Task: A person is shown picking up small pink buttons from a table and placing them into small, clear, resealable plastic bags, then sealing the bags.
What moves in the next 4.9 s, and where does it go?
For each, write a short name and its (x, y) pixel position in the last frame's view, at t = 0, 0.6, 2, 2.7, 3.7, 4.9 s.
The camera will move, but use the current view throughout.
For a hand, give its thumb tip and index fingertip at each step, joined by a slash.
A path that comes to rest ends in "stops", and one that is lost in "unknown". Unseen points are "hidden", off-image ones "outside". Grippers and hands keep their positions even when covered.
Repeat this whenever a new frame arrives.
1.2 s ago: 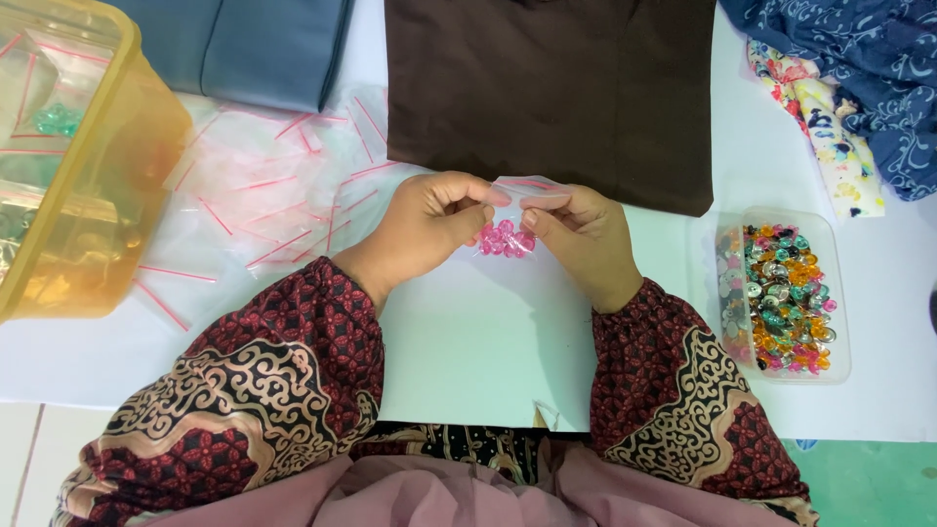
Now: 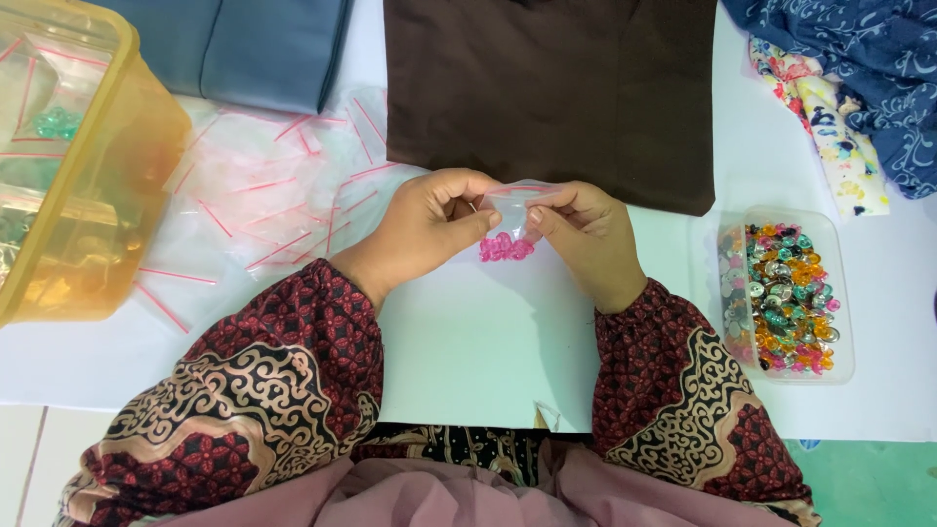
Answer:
small clear zip bag of pink buttons: (509, 224) (510, 223) (506, 223) (501, 222) (506, 210) (178, 263)
left hand: (493, 219)/(502, 196) (486, 211)/(496, 193) (486, 197)/(494, 196) (481, 191)/(492, 194) (478, 219)/(491, 165) (25, 299)/outside
right hand: (529, 210)/(526, 206) (539, 203)/(534, 202) (550, 197)/(545, 201) (522, 222)/(537, 167) (512, 229)/(531, 166) (171, 252)/(175, 236)

